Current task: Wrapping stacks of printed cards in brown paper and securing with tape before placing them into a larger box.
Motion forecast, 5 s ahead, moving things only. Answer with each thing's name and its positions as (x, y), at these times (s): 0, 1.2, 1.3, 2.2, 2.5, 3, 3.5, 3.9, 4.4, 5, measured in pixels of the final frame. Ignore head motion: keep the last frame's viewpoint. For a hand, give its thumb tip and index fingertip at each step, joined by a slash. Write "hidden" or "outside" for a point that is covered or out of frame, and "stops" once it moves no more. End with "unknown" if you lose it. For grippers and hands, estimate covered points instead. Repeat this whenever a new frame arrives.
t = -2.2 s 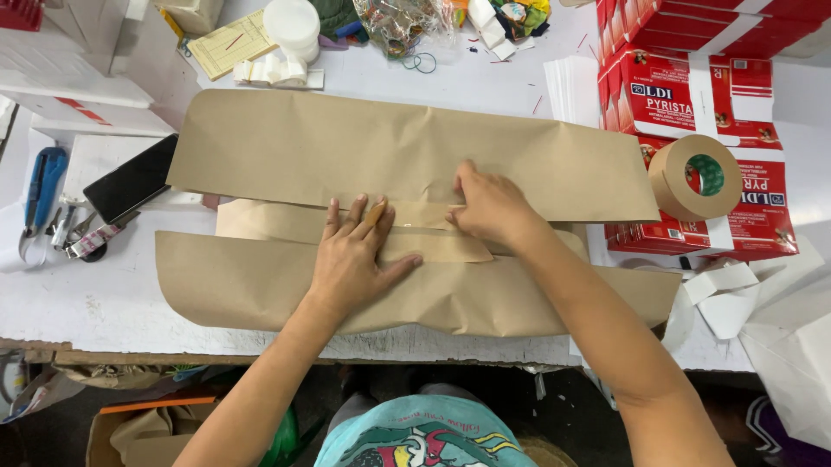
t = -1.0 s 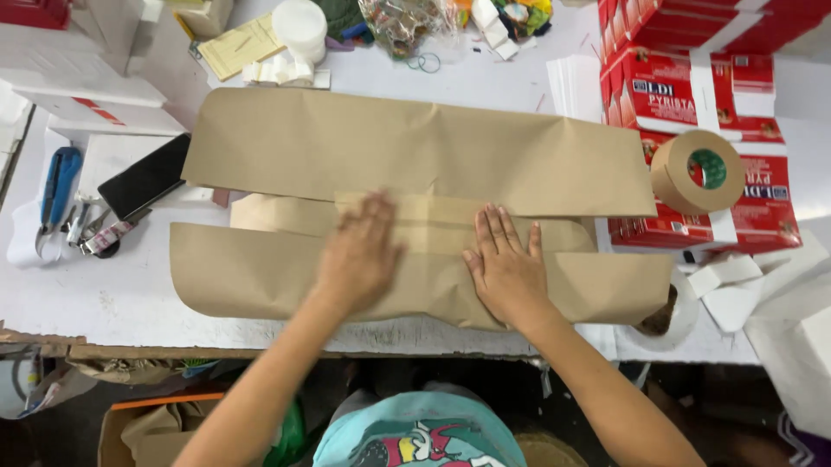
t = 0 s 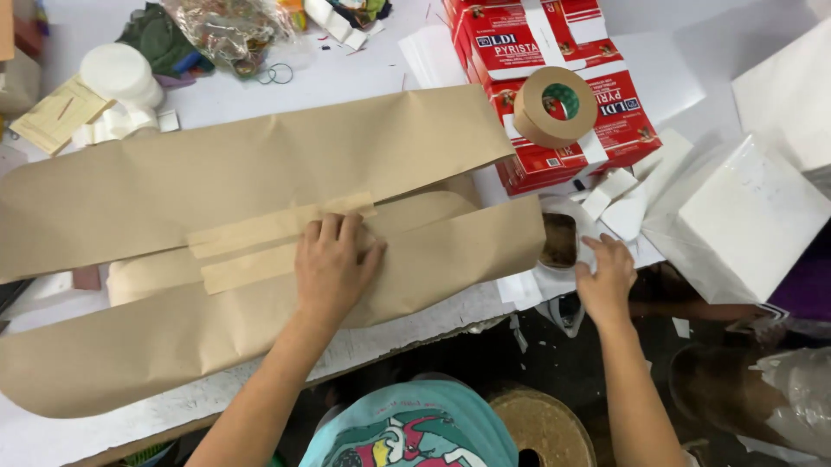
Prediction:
left hand: (382, 247)/(360, 217) (369, 269)/(381, 241) (378, 269)/(387, 236) (381, 246)/(360, 197) (374, 240)/(359, 186) (366, 251)/(369, 213) (296, 261)/(298, 232) (265, 250)/(266, 237) (254, 217)/(240, 200) (267, 317)/(212, 298)
right hand: (585, 264)/(590, 236) (460, 234)/(461, 201) (505, 234)/(513, 200) (536, 319)/(538, 300) (395, 269)/(400, 229) (379, 241)/(377, 199) (371, 245)/(359, 230) (388, 230)/(385, 220) (373, 206)/(365, 195) (281, 189)/(246, 160)

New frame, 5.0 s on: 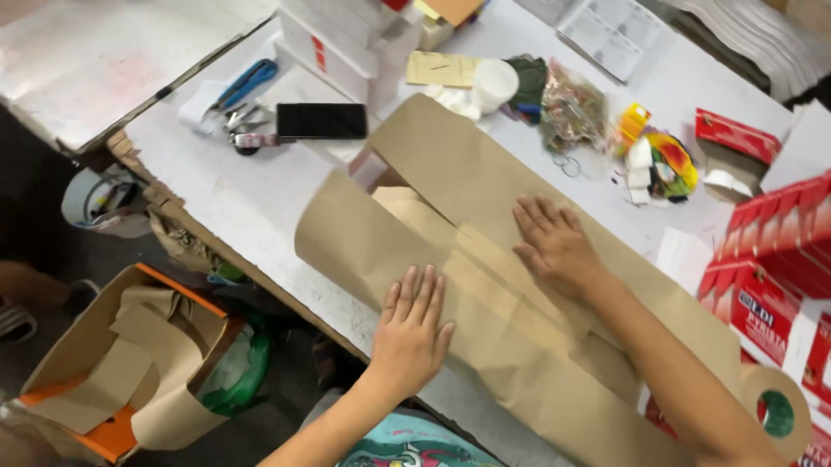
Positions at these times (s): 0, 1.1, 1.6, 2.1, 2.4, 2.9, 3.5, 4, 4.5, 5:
brown paper-wrapped package: (513, 285) (466, 225) (462, 242) (463, 244) (463, 242) (462, 243) (462, 241) (461, 244) (480, 255) (489, 255)
left hand: (448, 323)/(435, 276) (387, 211)/(394, 204) (402, 229)/(400, 237) (405, 231)/(404, 240) (407, 235)/(401, 245) (403, 230)/(419, 206) (400, 233)/(420, 211) (400, 235)/(420, 211) (402, 232)/(421, 209) (387, 231)/(404, 211)
right hand: (521, 247)/(520, 209) (419, 175)/(424, 171) (423, 185)/(415, 187) (424, 185)/(432, 197) (419, 182)/(432, 189) (434, 179)/(440, 186) (446, 179)/(454, 188) (439, 138)/(448, 137) (433, 125)/(437, 122) (375, 234)/(390, 244)

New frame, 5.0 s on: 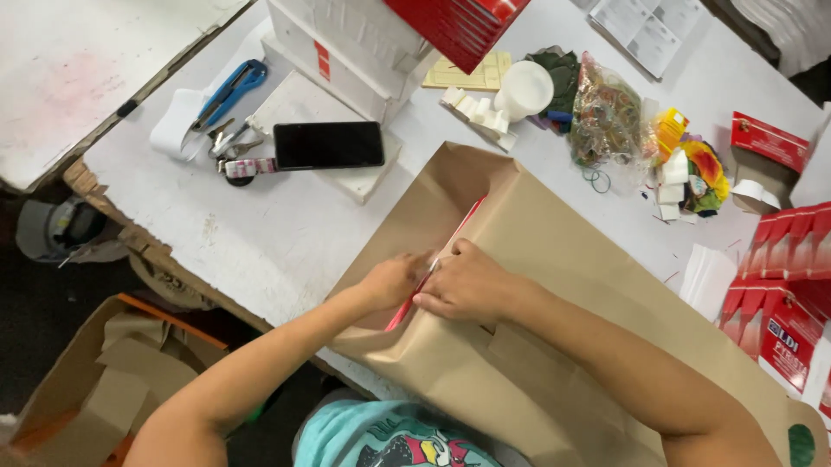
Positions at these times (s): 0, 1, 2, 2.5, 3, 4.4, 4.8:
brown paper-wrapped package: (545, 324) (553, 343) (557, 342) (548, 319) (545, 305) stops
left hand: (413, 270)/(430, 245) (378, 349)/(392, 337) (369, 327)/(366, 313) (389, 326)/(406, 294) (346, 300)/(355, 286) (347, 251)/(344, 238) (383, 324)/(401, 297)
right hand: (417, 305)/(430, 307) (429, 295)/(432, 292) (428, 292)/(433, 289) (422, 287)/(439, 289) (422, 282)/(449, 291) (420, 286)/(440, 292) (420, 285)/(439, 290)

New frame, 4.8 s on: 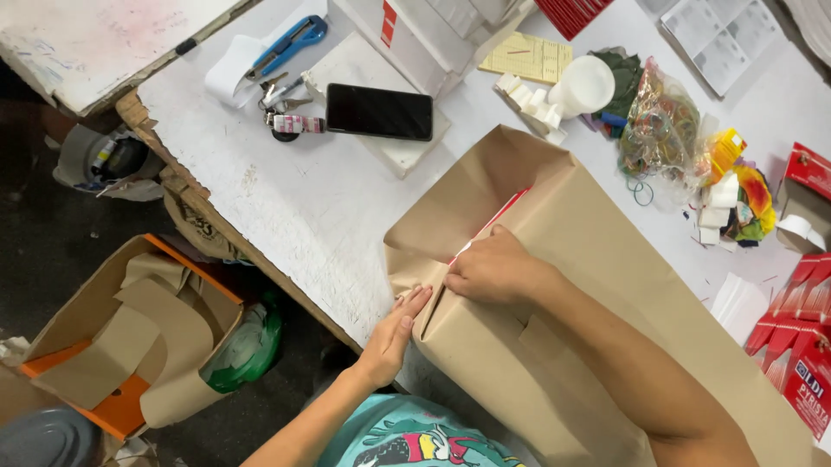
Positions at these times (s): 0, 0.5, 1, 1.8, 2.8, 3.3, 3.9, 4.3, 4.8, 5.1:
left hand: (407, 313)/(426, 288) (429, 254)/(438, 248) (409, 334)/(402, 282) (415, 307)/(435, 290) (493, 235)/(496, 223) (515, 139)/(524, 116) (474, 191)/(487, 184) (511, 206)/(514, 194) (483, 220)/(477, 175) (417, 256)/(400, 225)
right hand: (451, 279)/(468, 288) (448, 283)/(450, 282) (441, 288)/(451, 293) (434, 287)/(429, 284) (523, 205)/(512, 208) (519, 196)/(537, 206) (529, 199)/(533, 210) (528, 204)/(526, 216) stops

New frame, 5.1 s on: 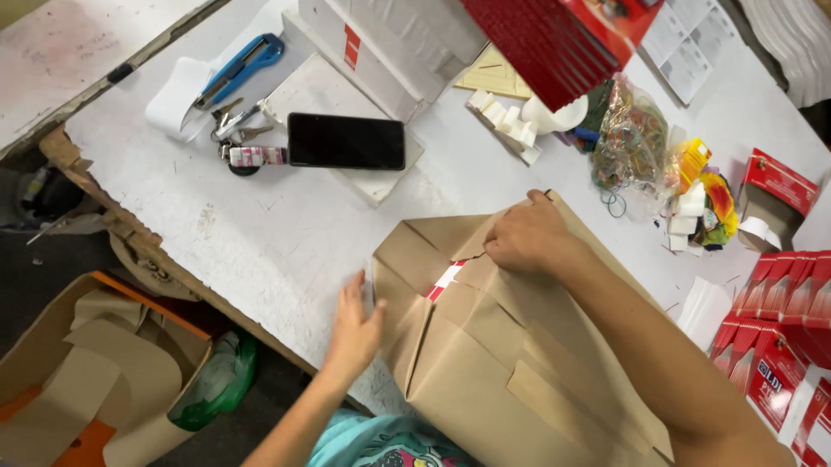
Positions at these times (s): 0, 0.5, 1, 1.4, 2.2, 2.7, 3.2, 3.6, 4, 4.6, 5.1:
brown paper-wrapped package: (545, 353) (544, 347) (548, 345) (548, 352) (594, 397) (611, 431) (594, 400) outside stops
strip of brown paper tape: hidden hidden hidden hidden hidden hidden hidden hidden hidden outside (593, 450)
left hand: (386, 300)/(366, 267) (418, 319)/(415, 316) (415, 328)/(432, 318) (444, 318)/(452, 293) (454, 291)/(459, 277) (465, 287)/(438, 290) (442, 264)/(413, 270) (512, 322)/(537, 288) outside outside (688, 336)/(716, 317)
right hand: (499, 245)/(498, 250) (501, 250)/(497, 246) (501, 253)/(488, 267) (498, 258)/(486, 270) (613, 463)/(649, 424) (576, 463)/(603, 415) outside outside outside outside outside

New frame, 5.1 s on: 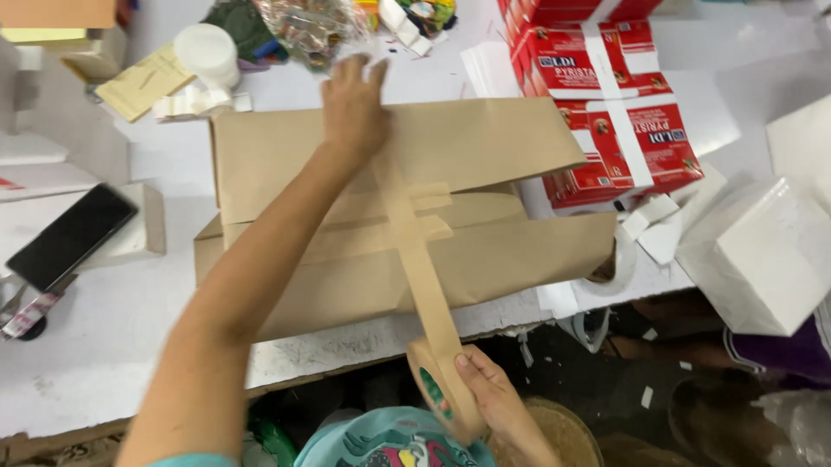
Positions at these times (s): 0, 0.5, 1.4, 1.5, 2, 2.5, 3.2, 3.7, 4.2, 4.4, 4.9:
roll of brown paper tape: (444, 389) (517, 364) (621, 149) (621, 149) (621, 149) (621, 149) (621, 149) (621, 149) (621, 149) (621, 149) hidden
strip of brown paper tape: (415, 253) (361, 293) (607, 290) (642, 296) (675, 185) (625, 214) (593, 217) (589, 286) (708, 396) (738, 392) (396, 207)
left hand: (394, 113)/(389, 81) (496, 388)/(501, 374) (610, 276)/(620, 219) (648, 273)/(662, 215) (767, 180)/(827, 121) (577, 323)/(610, 297) (549, 297)/(601, 273) (557, 309)/(593, 288) (553, 309)/(583, 283) (694, 363)/(693, 305) (389, 348)/(327, 301)
right hand: (465, 357)/(445, 358) (516, 380)/(498, 377) (646, 231)/(652, 184) (671, 303)/(674, 271) (596, 265)/(594, 259) (569, 303)/(570, 271) (578, 306)/(575, 296) (617, 319)/(618, 314) outside outside/(830, 376) (416, 77)/(410, 74)

